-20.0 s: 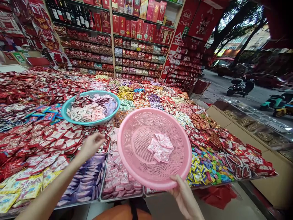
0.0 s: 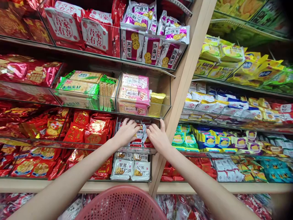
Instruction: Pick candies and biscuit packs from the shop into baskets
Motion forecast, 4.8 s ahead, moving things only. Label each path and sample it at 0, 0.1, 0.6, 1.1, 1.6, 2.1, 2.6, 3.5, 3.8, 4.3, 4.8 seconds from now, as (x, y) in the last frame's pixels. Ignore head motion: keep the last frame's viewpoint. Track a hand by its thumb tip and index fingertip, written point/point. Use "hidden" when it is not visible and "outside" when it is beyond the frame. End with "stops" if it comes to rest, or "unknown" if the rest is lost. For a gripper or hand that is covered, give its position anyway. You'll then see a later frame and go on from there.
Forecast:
deep pink perforated basket: (122, 207) (122, 207) (122, 207) (122, 207) (122, 207) (122, 207) (122, 207) outside outside stops
small stack of red-and-white biscuit packs: hidden hidden hidden hidden hidden (146, 134) (148, 136) outside outside outside outside
left hand: (137, 137)/(139, 129) (137, 137)/(138, 130) (137, 135)/(142, 128) (138, 133)/(143, 124) (143, 134)/(148, 126) (149, 140)/(149, 125) (150, 142)/(151, 122) (121, 211)/(120, 208) outside/(127, 219) outside (120, 216)/(115, 216)
right hand: (150, 132)/(148, 133) (151, 132)/(148, 133) (148, 135)/(147, 137) (147, 136)/(145, 135) (150, 141)/(149, 133) (150, 139)/(146, 126) (153, 140)/(149, 126) outside/(174, 214) outside/(156, 203) outside/(123, 206) outside/(121, 206)

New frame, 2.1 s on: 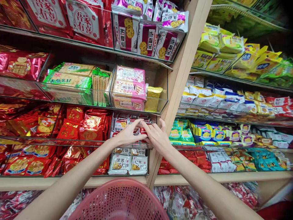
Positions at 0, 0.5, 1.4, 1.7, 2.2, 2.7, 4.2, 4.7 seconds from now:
deep pink perforated basket: (120, 203) (120, 203) outside (124, 214) stops
small stack of red-and-white biscuit packs: (142, 130) (144, 130) (119, 214) outside outside outside (123, 219) outside
left hand: (145, 135)/(146, 121) (147, 137)/(148, 117) (119, 204)/(118, 201) (131, 213)/(125, 210) (131, 213)/(129, 213) (118, 208)/(113, 208) (124, 123)/(129, 120) (122, 127)/(126, 123)
right hand: (146, 134)/(142, 121) (150, 135)/(146, 121) outside/(170, 204) outside/(152, 195) outside/(122, 199) outside/(119, 199) outside/(122, 198) outside/(123, 198)

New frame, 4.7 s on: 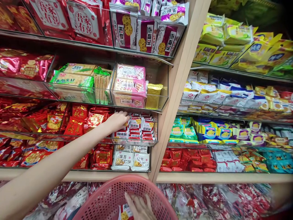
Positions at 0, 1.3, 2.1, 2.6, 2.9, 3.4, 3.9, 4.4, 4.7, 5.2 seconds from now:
bunch of red-and-white biscuit packs: hidden (147, 161) (144, 168) (145, 169) (145, 168) (140, 168) (139, 172) (139, 178) (140, 178) (142, 176)
single red-and-white biscuit pack: hidden hidden hidden (152, 126) (152, 125) (141, 164) hidden hidden hidden hidden
left hand: (124, 124)/(128, 121) (132, 141)/(131, 133) (147, 127)/(149, 123) (151, 127)/(152, 123) (151, 129)/(149, 126) (142, 162)/(141, 154) (141, 169)/(141, 162) (137, 122)/(143, 115) (138, 123)/(144, 119) (142, 122)/(142, 118)
right hand: (128, 216)/(125, 192) (148, 162)/(145, 156) (146, 167)/(144, 165) (148, 168)/(146, 164) (147, 169)/(147, 165) (152, 166)/(144, 164) (146, 171)/(141, 166) (146, 176)/(141, 175) (148, 176)/(143, 175) (149, 173)/(144, 173)

